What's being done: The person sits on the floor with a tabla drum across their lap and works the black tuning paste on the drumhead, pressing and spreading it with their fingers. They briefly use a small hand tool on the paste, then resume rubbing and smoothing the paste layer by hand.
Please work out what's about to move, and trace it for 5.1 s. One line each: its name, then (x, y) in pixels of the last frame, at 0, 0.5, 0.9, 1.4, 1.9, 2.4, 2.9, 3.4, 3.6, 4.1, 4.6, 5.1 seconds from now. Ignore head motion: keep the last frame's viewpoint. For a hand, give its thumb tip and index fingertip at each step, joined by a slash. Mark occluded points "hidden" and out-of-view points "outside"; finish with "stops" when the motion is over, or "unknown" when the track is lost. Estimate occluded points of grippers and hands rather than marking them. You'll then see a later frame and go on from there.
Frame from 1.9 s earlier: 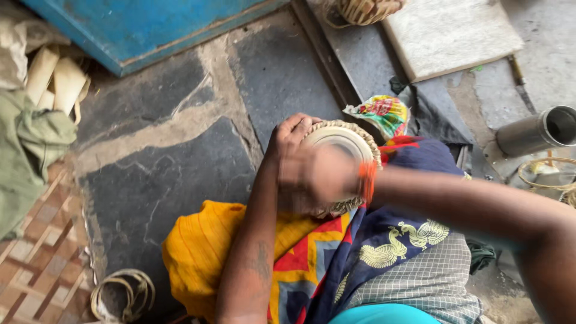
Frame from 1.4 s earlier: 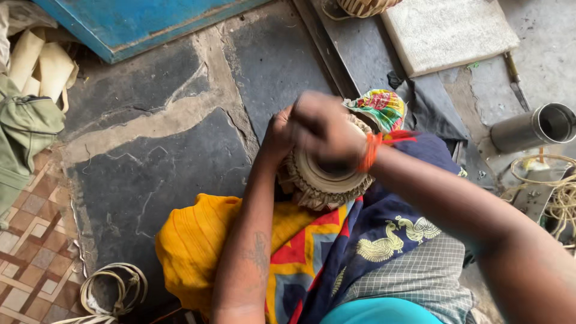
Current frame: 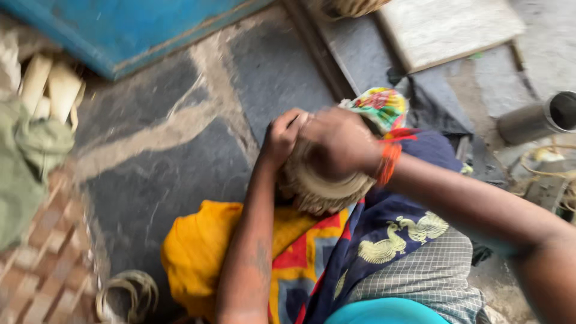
small tabla drum with black centre and braided rim: (329, 164) (334, 160) (332, 163) (333, 159) (325, 160) (332, 152) (330, 159) (335, 159) (331, 163) (334, 158) stops
left hand: (303, 115)/(309, 119) (308, 114)/(316, 117) (307, 114)/(314, 116) (305, 115)/(311, 118) (299, 111)/(299, 113) (301, 112)/(282, 102) (310, 122)/(309, 114) (317, 120)/(322, 112) (316, 119)/(321, 112) (313, 120)/(319, 113) stops
right hand: (315, 164)/(313, 147) (331, 180)/(334, 165) (330, 163)/(331, 146) (314, 175)/(303, 152) (302, 153)/(299, 135) (319, 163)/(314, 148) (335, 168)/(333, 152) (337, 207)/(337, 193) (336, 167)/(332, 155) (336, 195)/(335, 182) (334, 180)/(327, 167) (316, 173)/(318, 159)

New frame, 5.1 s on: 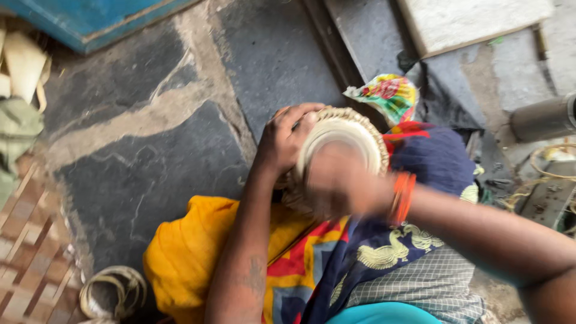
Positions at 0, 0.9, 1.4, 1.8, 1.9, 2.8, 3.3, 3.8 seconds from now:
small tabla drum with black centre and braided rim: (337, 159) (337, 159) (330, 164) (330, 165) (335, 159) (331, 162) (330, 158) (324, 159)
left hand: (312, 115)/(318, 106) (308, 115)/(315, 109) (308, 122)/(311, 114) (305, 109)/(312, 106) (306, 109)/(314, 107) (307, 111)/(313, 106) (301, 112)/(307, 110) (294, 103)/(286, 101)
right hand: (316, 176)/(318, 160) (309, 194)/(308, 176) (289, 169)/(293, 154) (308, 168)/(312, 155) (311, 192)/(317, 180) (329, 173)/(330, 153) (301, 182)/(297, 169) (308, 152)/(309, 135)

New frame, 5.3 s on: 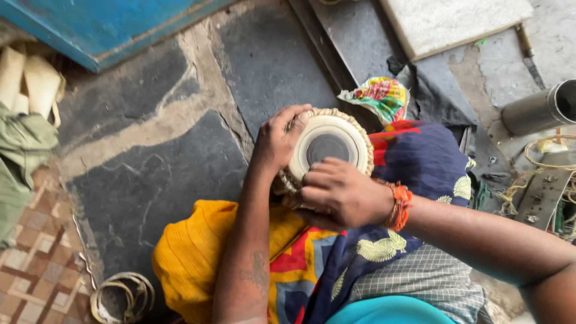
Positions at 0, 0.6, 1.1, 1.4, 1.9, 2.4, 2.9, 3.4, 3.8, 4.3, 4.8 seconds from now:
small tabla drum with black centre and braided rim: (326, 156) (324, 157) (316, 157) (319, 158) (322, 157) (302, 143) (287, 142) (290, 142) stops
left hand: (303, 116)/(306, 107) (299, 114)/(299, 113) (289, 114)/(281, 121) (282, 123)/(270, 120) (308, 126)/(306, 118) (321, 103)/(321, 98) (268, 103)/(265, 104) (286, 102)/(283, 107) (289, 99)/(284, 100) (300, 110)/(299, 108) (290, 119)/(285, 115)
right hand: (324, 191)/(320, 177) (313, 186)/(314, 169) (317, 145)/(318, 128) (305, 123)/(307, 104) (335, 186)/(364, 130) (303, 197)/(341, 122) (288, 189)/(316, 112) (292, 191)/(317, 113) stops

